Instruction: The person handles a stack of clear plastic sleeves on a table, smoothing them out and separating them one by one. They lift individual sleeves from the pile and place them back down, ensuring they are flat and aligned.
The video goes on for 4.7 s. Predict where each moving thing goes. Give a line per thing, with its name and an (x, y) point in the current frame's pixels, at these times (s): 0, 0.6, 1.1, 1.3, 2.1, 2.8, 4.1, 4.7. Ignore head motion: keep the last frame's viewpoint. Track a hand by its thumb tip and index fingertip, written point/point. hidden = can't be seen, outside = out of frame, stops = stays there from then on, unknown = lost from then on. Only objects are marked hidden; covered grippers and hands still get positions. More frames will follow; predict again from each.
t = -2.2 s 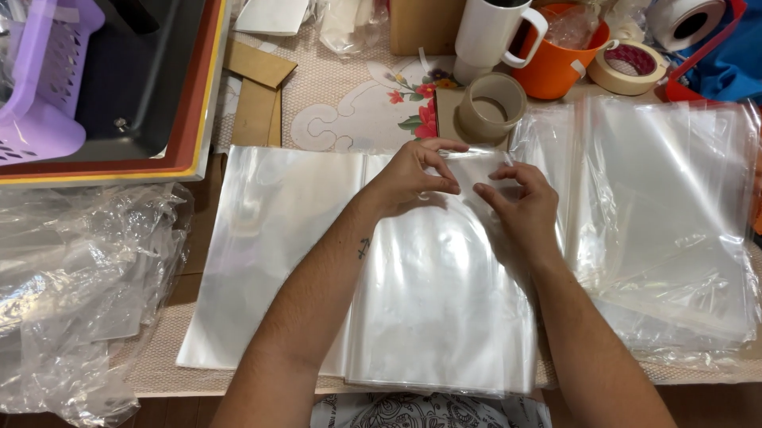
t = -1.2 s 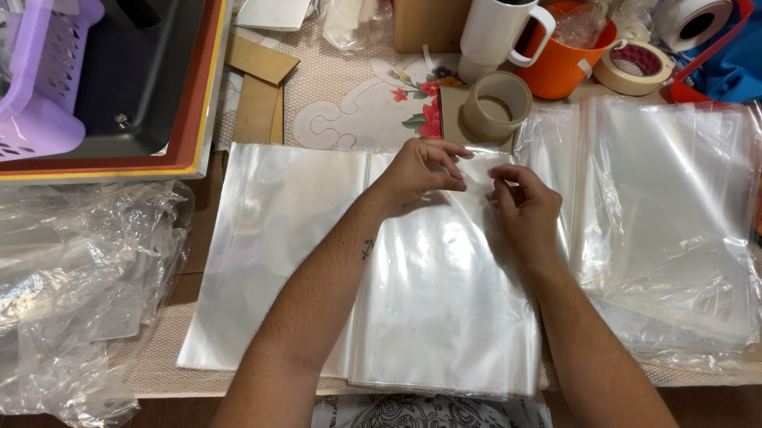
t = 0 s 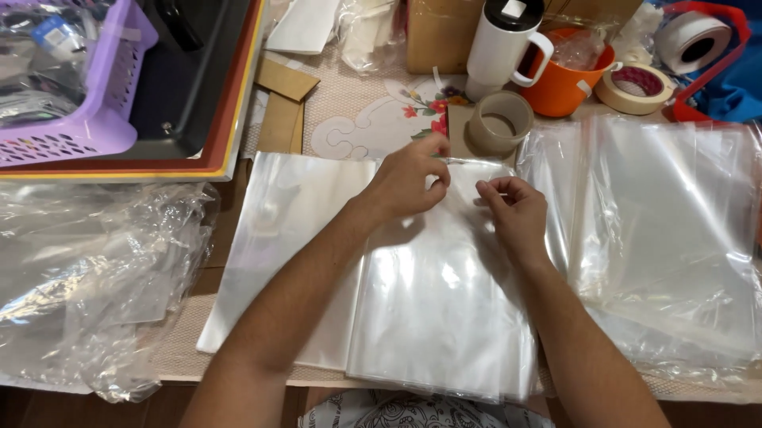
clear plastic sleeve: (441, 276) (446, 279) (442, 275) (441, 275) (441, 277) (441, 277) (437, 275) (362, 265)
left hand: (439, 185)/(440, 190) (442, 186)/(445, 203) (430, 192)/(420, 197) (427, 177)/(417, 190) (439, 177)/(437, 203) (419, 193)/(422, 166) (423, 155)/(428, 193) (298, 163)/(311, 152)
right hand: (474, 184)/(479, 191) (463, 200)/(474, 202) (484, 199)/(495, 181) (489, 202)/(482, 194) (457, 209)/(458, 206) (467, 205)/(482, 174) (442, 239)/(452, 179) (441, 250)/(440, 214)

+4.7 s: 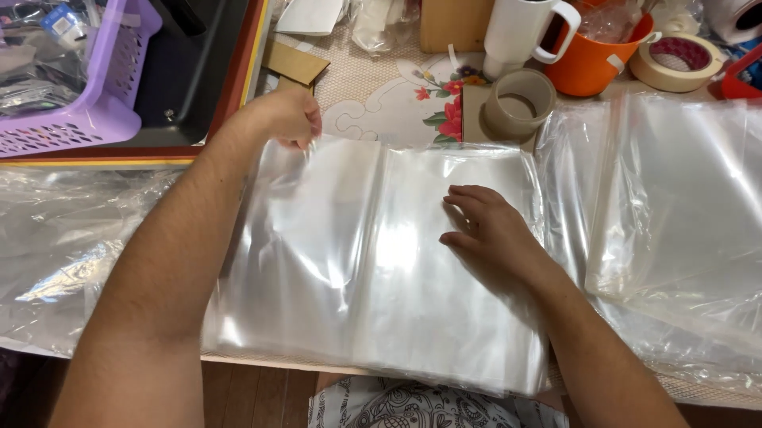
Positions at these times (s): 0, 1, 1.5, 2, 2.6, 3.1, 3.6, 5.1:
clear plastic sleeve: (369, 252) (384, 247) (411, 251) (441, 244) (441, 255) (398, 250) (372, 243) (381, 252)
left hand: (305, 149)/(318, 138) (407, 173)/(399, 152) (402, 163)/(402, 151) (393, 143)/(381, 127) (498, 186)/(456, 186) (353, 166)/(363, 160) (233, 127)/(236, 122) (282, 133)/(288, 122)
right hand: (446, 239)/(447, 202) (446, 236)/(436, 215) (484, 189)/(552, 130) (518, 165)/(511, 165) (468, 190)/(488, 205) (508, 167)/(513, 176) (527, 163)/(529, 172) (534, 181)/(557, 152)

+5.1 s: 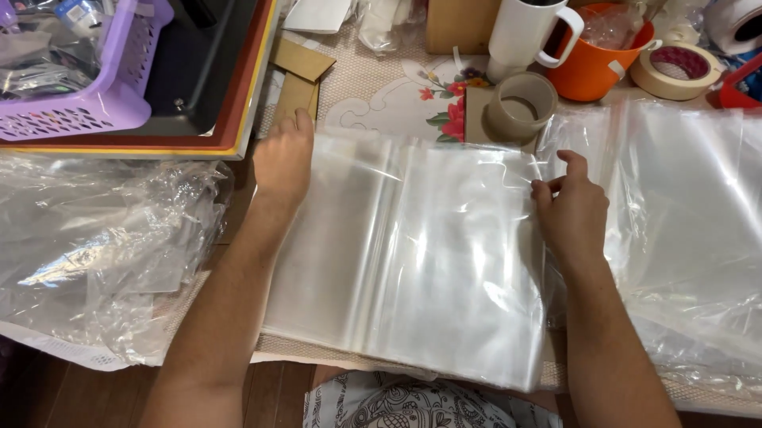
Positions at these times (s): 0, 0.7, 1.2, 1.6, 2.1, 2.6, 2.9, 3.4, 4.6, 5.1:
folded stack of clear plastic sleeves: (691, 214) (691, 214) (691, 214) (704, 215) (696, 213) (684, 209) (683, 214) (716, 199) (433, 211) (459, 234)
left hand: (291, 130)/(297, 119) (423, 235)/(415, 196) (466, 222)/(456, 180) (613, 185)/(601, 182) (627, 205)/(606, 181) (639, 187)/(620, 174) (636, 187)/(618, 179) (711, 177)/(727, 142) (360, 229)/(350, 187) (409, 288)/(407, 249)
right hand: (540, 183)/(563, 156) (522, 194)/(535, 165) (596, 230)/(650, 200) (608, 318)/(652, 248) (637, 301)/(673, 253) (693, 191)/(679, 218) (703, 302)/(683, 310) outside (477, 258)/(480, 243) (490, 255)/(495, 240)

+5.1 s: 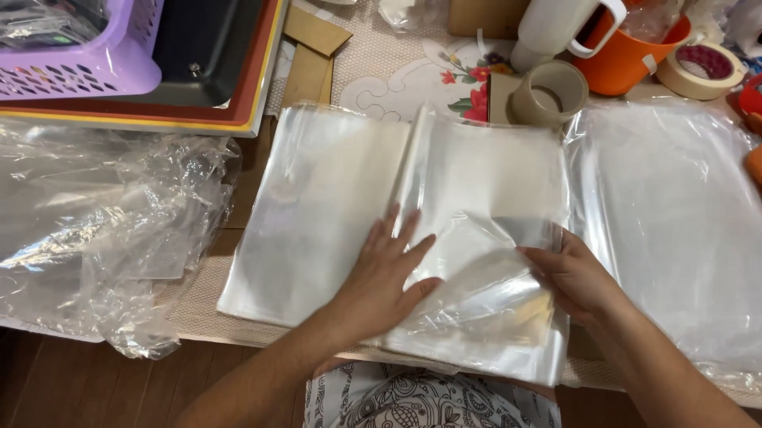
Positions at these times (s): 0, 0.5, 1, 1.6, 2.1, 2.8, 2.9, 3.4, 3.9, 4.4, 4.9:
folded stack of clear plastic sleeves: (476, 226) (481, 230) (482, 236) (484, 237) (500, 240) (559, 168) (565, 100) (520, 288) (509, 258) (483, 258) (479, 251)
left hand: (440, 282)/(435, 241) (451, 289)/(450, 294) (463, 310)/(457, 305) (441, 334)/(488, 305) (472, 351)/(474, 303) (436, 237)/(496, 255) (423, 188)/(512, 227) (445, 206)/(448, 180) (438, 168)/(436, 132) (437, 159)/(430, 135) (421, 257)/(420, 207)
right hand: (514, 250)/(517, 235) (520, 253)/(509, 231) (512, 241)/(509, 235) (522, 279)/(527, 236) (544, 283)/(561, 239) (577, 208)/(556, 199) (599, 215)/(565, 196) (571, 269)/(536, 271) (589, 214)/(624, 154) (533, 182)/(543, 169) (523, 169)/(533, 149)

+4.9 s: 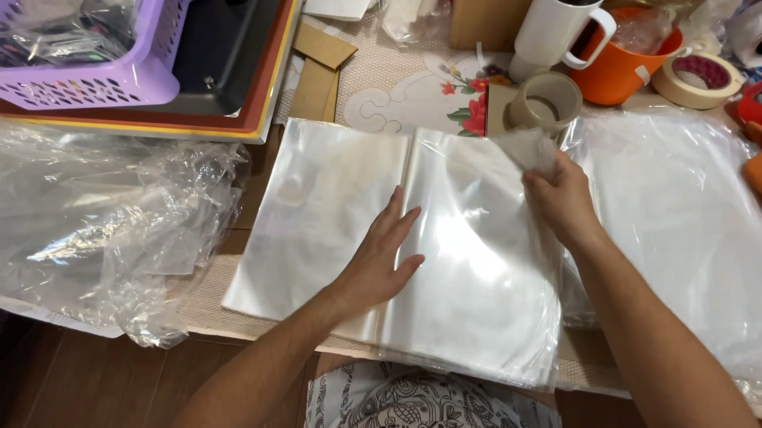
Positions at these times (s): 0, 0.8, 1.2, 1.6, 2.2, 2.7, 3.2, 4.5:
clear plastic sleeve: hidden (471, 257) (370, 228) (332, 235) (333, 224) hidden hidden hidden
clear plastic sleeve: hidden hidden hidden hidden hidden (365, 197) (332, 234) (345, 225)
left hand: (417, 258)/(417, 211) (490, 326)/(476, 321) (322, 248)/(304, 233) (244, 284)/(218, 261) (518, 312)/(523, 286) (298, 228)/(315, 231) (243, 257)/(250, 250) (396, 285)/(382, 252)
right hand: (518, 176)/(528, 156) (533, 161)/(529, 171) (529, 168)/(529, 152) (519, 182)/(527, 166) (566, 146)/(530, 157) (523, 171)/(535, 162) (522, 189)/(534, 175) (538, 175)/(534, 175)

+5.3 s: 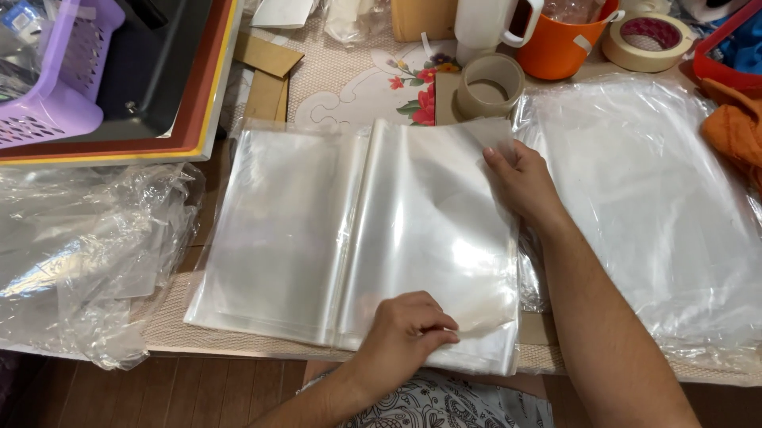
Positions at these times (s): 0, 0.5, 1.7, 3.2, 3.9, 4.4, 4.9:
folded stack of clear plastic sleeves: (435, 235) (436, 238) (437, 244) (437, 244) (440, 246) (428, 253) (428, 253)
clear plastic sleeve: (429, 244) (428, 242) (278, 229) (278, 229) hidden hidden hidden
clear plastic sleeve: hidden hidden hidden (421, 231) (314, 233) (271, 235) (271, 235)
clear plastic sleeve: hidden hidden hidden hidden hidden (428, 240) (411, 243)
left hand: (460, 337)/(460, 331) (445, 317)/(430, 286) (411, 209)/(411, 177) (431, 142)/(428, 145) (298, 149)/(274, 117) (384, 170)/(390, 155) (402, 169)/(410, 185)
right hand: (489, 149)/(482, 152) (528, 120)/(485, 148) (499, 137)/(485, 143) (492, 157)/(516, 116) (487, 135)/(486, 133) (460, 148)/(470, 151) (392, 144)/(416, 169)

